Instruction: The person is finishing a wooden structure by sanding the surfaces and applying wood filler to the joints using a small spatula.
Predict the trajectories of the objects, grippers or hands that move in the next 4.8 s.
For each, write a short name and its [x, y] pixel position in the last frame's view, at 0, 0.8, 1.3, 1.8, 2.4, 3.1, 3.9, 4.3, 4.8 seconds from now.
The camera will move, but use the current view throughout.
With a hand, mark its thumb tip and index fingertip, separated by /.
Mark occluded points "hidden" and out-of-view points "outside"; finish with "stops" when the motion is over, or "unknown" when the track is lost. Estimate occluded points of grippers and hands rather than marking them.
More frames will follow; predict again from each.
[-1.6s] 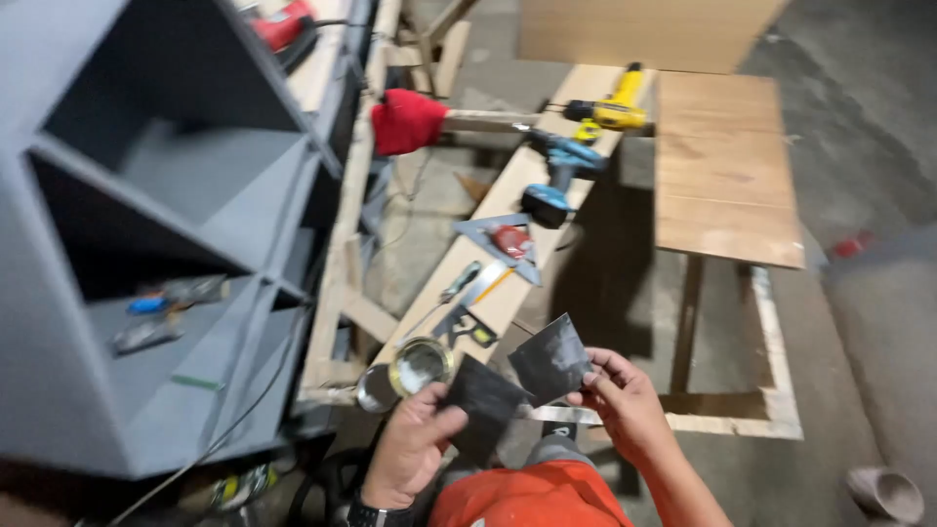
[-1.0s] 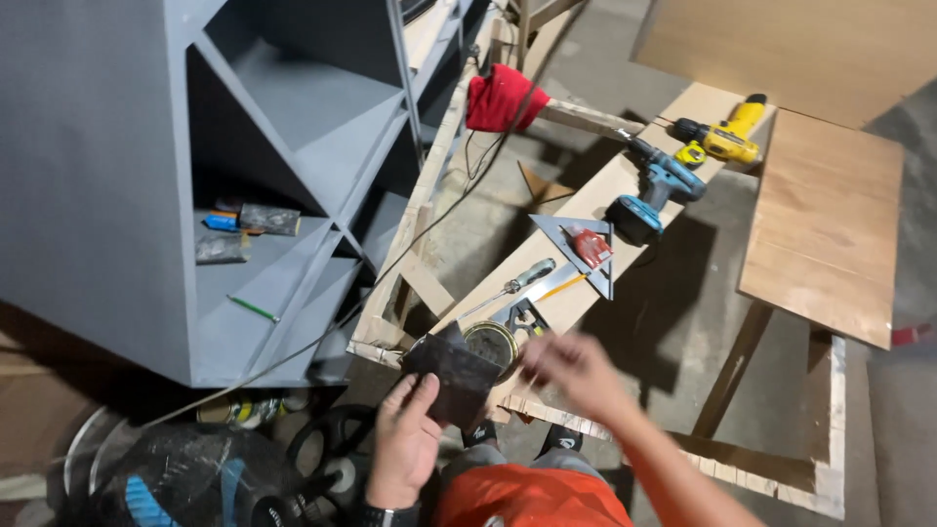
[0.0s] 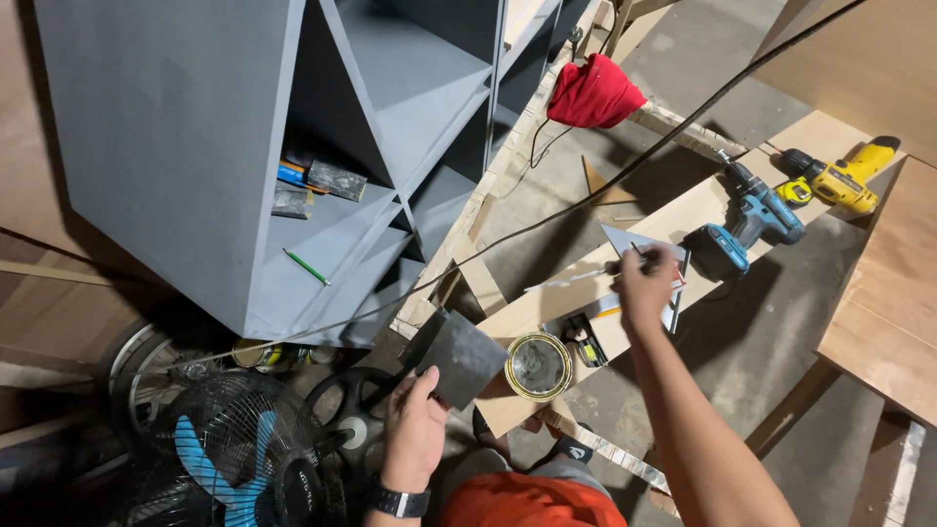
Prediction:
metal scraper blade (mixing plate): [464, 362] [520, 298] [519, 302] [517, 302] [515, 301] [536, 334] [605, 356] [629, 371] [618, 374]
metal scraper blade: [426, 341] [479, 291] [485, 297] [483, 296] [477, 299] [501, 305] [600, 315] [633, 326] [623, 326]
long flathead screwdriver: [609, 269] [584, 371] [549, 350] [537, 352] [578, 323] [701, 327] [724, 426] [738, 466] [717, 461]
left hand: [435, 370]/[436, 383] [499, 307]/[484, 310] [500, 312]/[495, 311] [493, 310]/[494, 311] [495, 308]/[491, 309] [518, 324]/[523, 313] [597, 327]/[602, 329] [626, 341]/[613, 328] [609, 340]/[620, 350]
right hand: [630, 254]/[641, 252] [568, 381]/[581, 361] [541, 366]/[541, 337] [522, 365]/[528, 345] [567, 348]/[575, 323] [754, 319]/[752, 305] [751, 456]/[767, 443] [759, 500]/[750, 462] [727, 499]/[722, 449]

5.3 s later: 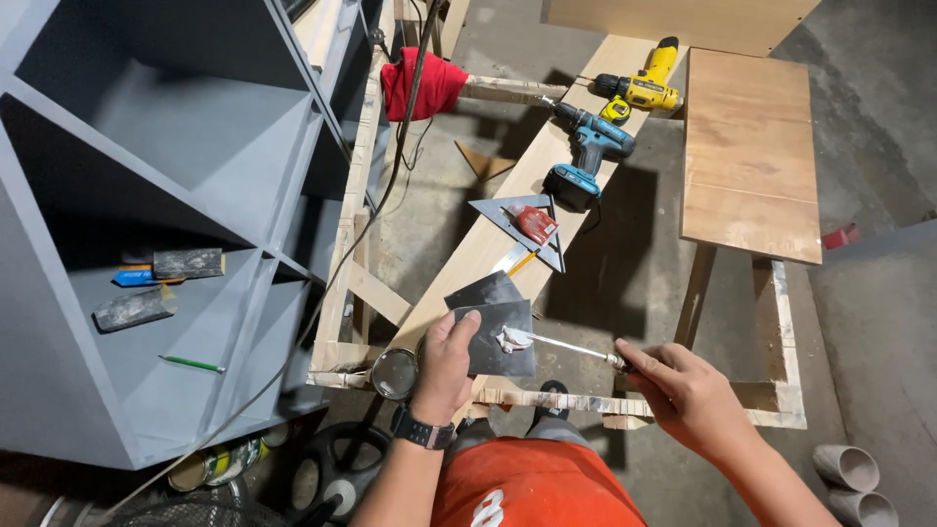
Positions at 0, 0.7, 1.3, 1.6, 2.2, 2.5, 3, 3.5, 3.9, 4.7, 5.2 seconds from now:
metal scraper blade (mixing plate): [496, 338] [474, 340] [379, 405] [350, 449] [379, 401] [383, 402] [389, 411] [375, 425] [364, 427] [384, 418] [345, 415]
metal scraper blade: [483, 294] [454, 296] [342, 369] [307, 424] [346, 368] [351, 371] [360, 386] [347, 396] [339, 408] [357, 399] [317, 386]
long flathead screwdriver: [613, 360] [573, 347] [334, 351] [299, 355] [456, 281] [429, 278] [434, 320] [437, 345] [391, 375] stops
round metal can lid: [395, 373] [395, 373] [395, 373] [395, 373] [395, 373] [395, 373] [395, 373] [395, 373] [395, 373] [398, 369] [420, 319]
left hand: [475, 316]/[455, 343] [450, 314]/[453, 330] [337, 407]/[333, 405] [306, 460]/[308, 457] [343, 398]/[349, 397] [348, 400]/[356, 399] [357, 411]/[373, 388] [342, 430]/[353, 406] [334, 439]/[338, 413] [358, 430]/[367, 408] [309, 424]/[328, 383]
right hand: [635, 382]/[620, 343] [609, 357]/[595, 340] [504, 306]/[490, 280] [470, 296]/[481, 314] [512, 290]/[514, 287] [484, 290]/[485, 296] [483, 334]/[470, 333] [478, 355]/[473, 341] [462, 313]/[460, 316] [389, 344]/[389, 349] [409, 328]/[407, 335]

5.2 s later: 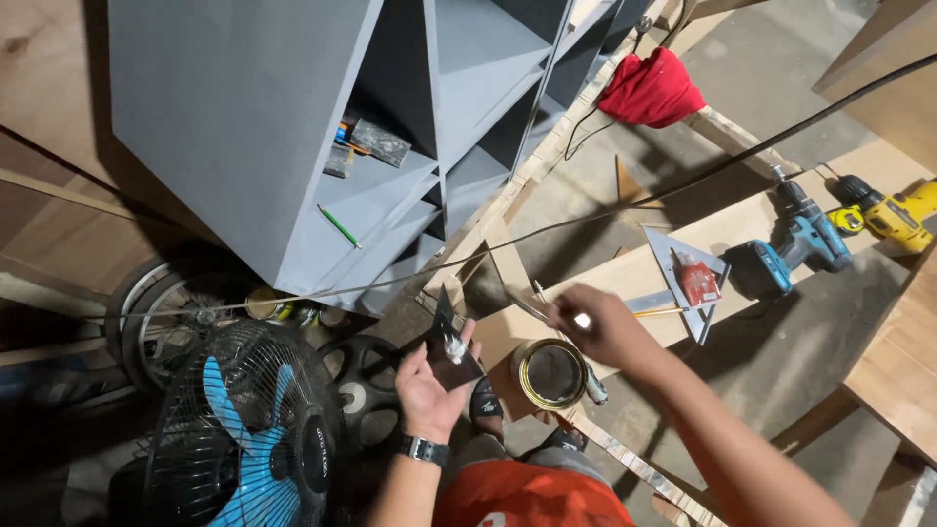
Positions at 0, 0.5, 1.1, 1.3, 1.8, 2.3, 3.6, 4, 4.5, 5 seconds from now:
metal scraper blade (mixing plate): [452, 356] [495, 318] [513, 306] [511, 308] [504, 316] [503, 321] [519, 300] [517, 303] [504, 313] [540, 305]
metal scraper blade: [442, 316] [463, 314] [475, 298] [469, 299] [464, 308] [460, 317] [482, 291] [478, 291] [468, 292] [512, 271]
long flathead screwdriver: [589, 378] [589, 378] [589, 378] [584, 363] [636, 358] [549, 355] [610, 354] [658, 344] [577, 357] [594, 373]
round metal can lid: [575, 318] [552, 377] stops
left hand: [426, 346]/[447, 318] [467, 317]/[478, 306] [492, 306]/[492, 301] [498, 309]/[493, 309] [498, 317]/[493, 310] [488, 319]/[485, 317] [511, 310]/[507, 298] [508, 309]/[504, 300] [486, 317]/[486, 314] [512, 293]/[524, 308]
right hand: [556, 318]/[552, 324] [575, 422]/[569, 415] [576, 395]/[572, 360] [585, 387]/[591, 372] [612, 382]/[620, 366] [534, 363]/[538, 338] [577, 356]/[587, 344] [615, 351]/[625, 347] [575, 391]/[581, 376] [685, 292]/[698, 278]

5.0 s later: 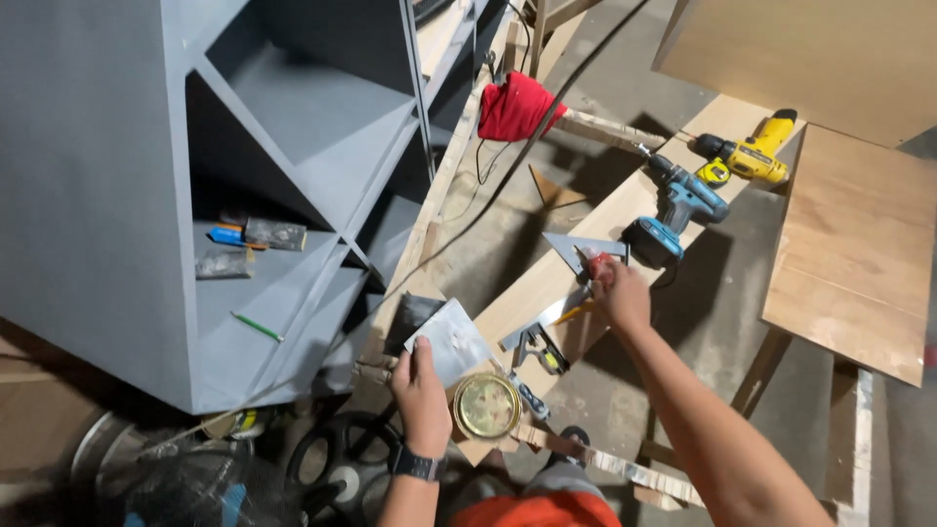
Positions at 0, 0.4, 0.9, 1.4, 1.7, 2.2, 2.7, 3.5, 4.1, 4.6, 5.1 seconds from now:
metal scraper blade (mixing plate): [451, 343] [486, 344] [610, 304] [748, 361] [774, 373] [686, 324] [619, 300] [538, 294] [652, 299] [639, 355] [662, 396]
metal scraper blade: [414, 319] [487, 323] [588, 329] [703, 335] [726, 343] [642, 295] [574, 278] [593, 267] [608, 258] [624, 298] [642, 341]
red hardener tube: [600, 266] [600, 262] [685, 398] [811, 470] [857, 499] [746, 430] [661, 392] [559, 363] [632, 405] [801, 421] [821, 432]
small translucent tube cap: hidden hidden [666, 390] [783, 467] [860, 508] [762, 444] [667, 400] [577, 337] hidden hidden hidden
left hand: [419, 341]/[439, 349] [455, 336]/[459, 339] [577, 305]/[594, 307] [711, 349]/[730, 391] [739, 362]/[745, 401] [658, 317]/[659, 346] [593, 298]/[595, 319] [507, 284]/[523, 300] [607, 292]/[605, 330] [613, 327]/[626, 328] [624, 360]/[640, 367]
right hand: [598, 280]/[607, 263] [589, 269]/[607, 278] [668, 415]/[664, 395] [773, 486]/[797, 450] [835, 498]/[843, 508] [733, 457]/[742, 436] [654, 408]/[679, 379] [570, 344]/[578, 334] [609, 401]/[601, 398] [790, 423]/[758, 390] [806, 423]/[766, 397]

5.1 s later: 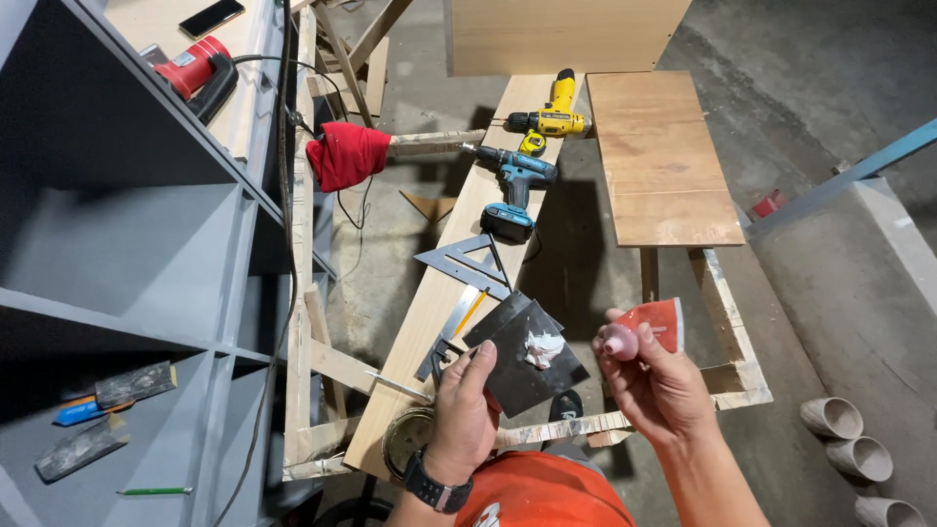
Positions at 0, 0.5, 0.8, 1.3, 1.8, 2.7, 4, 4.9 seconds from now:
metal scraper blade (mixing plate): [531, 360] [545, 370] [552, 374] [563, 373] [564, 369] [565, 365] [564, 369] [557, 364]
metal scraper blade: [496, 322] [507, 323] [511, 325] [521, 323] [521, 325] [521, 321] [524, 324] [515, 319]
red hardener tube: [646, 329] [647, 324] [647, 324] [651, 325] [652, 320] [662, 309] [648, 300] [643, 320]
left hand: [488, 345]/[505, 344] [505, 352]/[528, 379] [510, 355]/[537, 369] [521, 352]/[545, 371] [525, 350]/[534, 385] [522, 345]/[548, 360] [522, 349]/[551, 355] [515, 343]/[544, 347]
right hand: [643, 325]/[615, 317] [630, 332]/[609, 306] [629, 322]/[617, 317] [629, 320]/[631, 321] [637, 342]/[627, 332] [644, 328]/[644, 278] [639, 320]/[632, 302] [613, 337]/[638, 336]

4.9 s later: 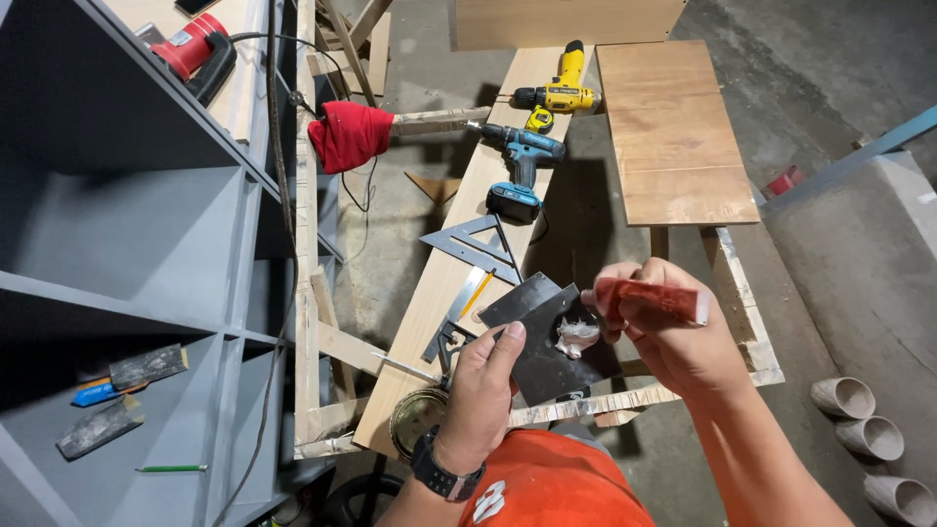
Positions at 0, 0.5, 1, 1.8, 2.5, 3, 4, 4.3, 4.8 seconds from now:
metal scraper blade (mixing plate): [561, 346] [561, 343] [555, 339] [555, 335] [553, 338] [554, 339] [552, 344] [551, 349] [516, 335]
metal scraper blade: [518, 300] [518, 298] [508, 293] [508, 288] [508, 291] [509, 294] [507, 298] [509, 300] [480, 283]
red hardener tube: [650, 300] [649, 286] [641, 287] [636, 282] [636, 283] [638, 288] [638, 289] [633, 292] [635, 272]
left hand: [518, 325]/[548, 328] [518, 322]/[541, 339] [517, 323]/[508, 369] [515, 318]/[533, 351] [514, 318]/[516, 360] [514, 320]/[524, 356] [514, 322]/[524, 360] [516, 325]/[523, 366] [477, 321]/[496, 331]
right hand: [618, 317]/[645, 316] [623, 295]/[590, 275] [616, 299]/[595, 280] [621, 295]/[594, 282] [619, 297]/[593, 287] [619, 303]/[597, 292] [612, 305]/[596, 298] [606, 304]/[588, 293] [635, 274]/[618, 273]

